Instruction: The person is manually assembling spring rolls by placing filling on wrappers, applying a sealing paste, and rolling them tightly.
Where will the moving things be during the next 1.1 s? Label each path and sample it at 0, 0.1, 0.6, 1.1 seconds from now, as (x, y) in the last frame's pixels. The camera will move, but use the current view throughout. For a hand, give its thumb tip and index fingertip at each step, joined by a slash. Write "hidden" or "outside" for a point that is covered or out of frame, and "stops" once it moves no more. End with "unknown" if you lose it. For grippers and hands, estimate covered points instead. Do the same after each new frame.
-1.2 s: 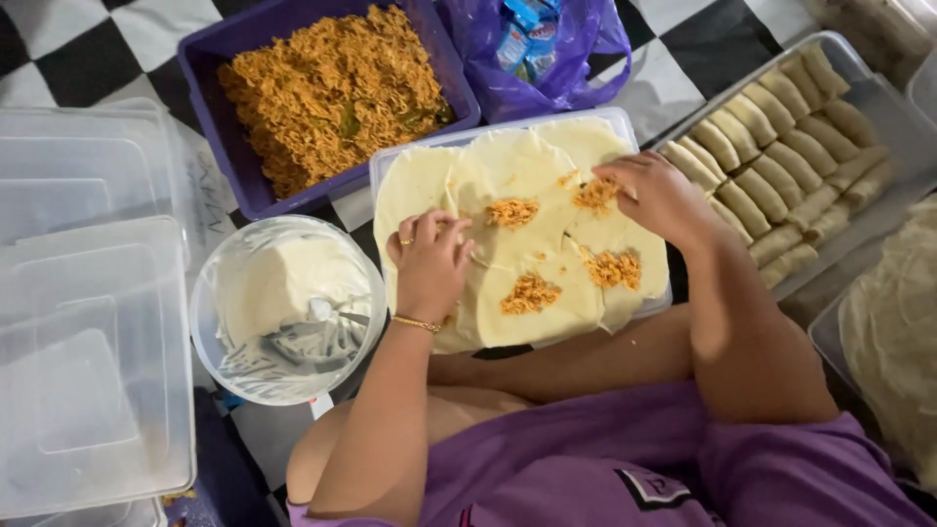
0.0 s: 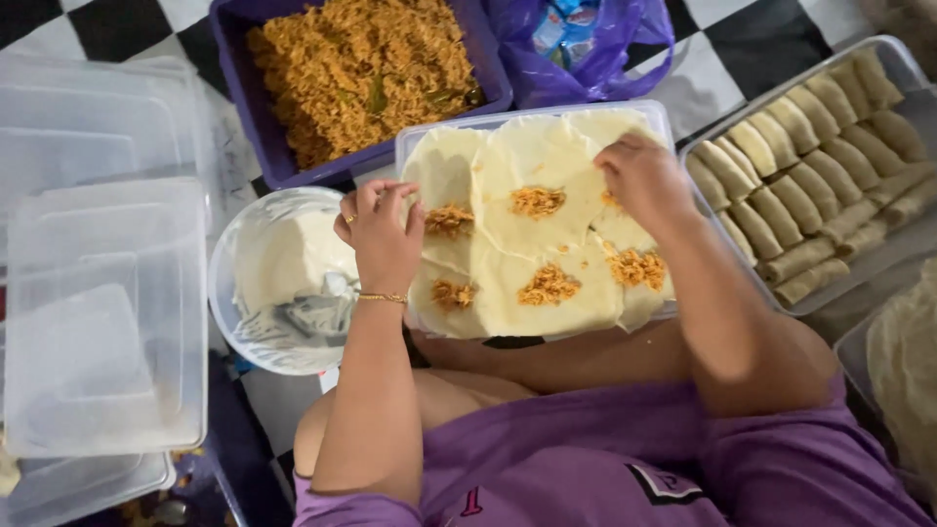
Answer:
left hand: (423, 210)/(418, 195) (405, 205)/(397, 191) (411, 229)/(398, 211) (418, 206)/(395, 180)
right hand: (606, 172)/(601, 166) (608, 167)/(599, 158) (550, 198)/(538, 194) (464, 168)/(463, 156)

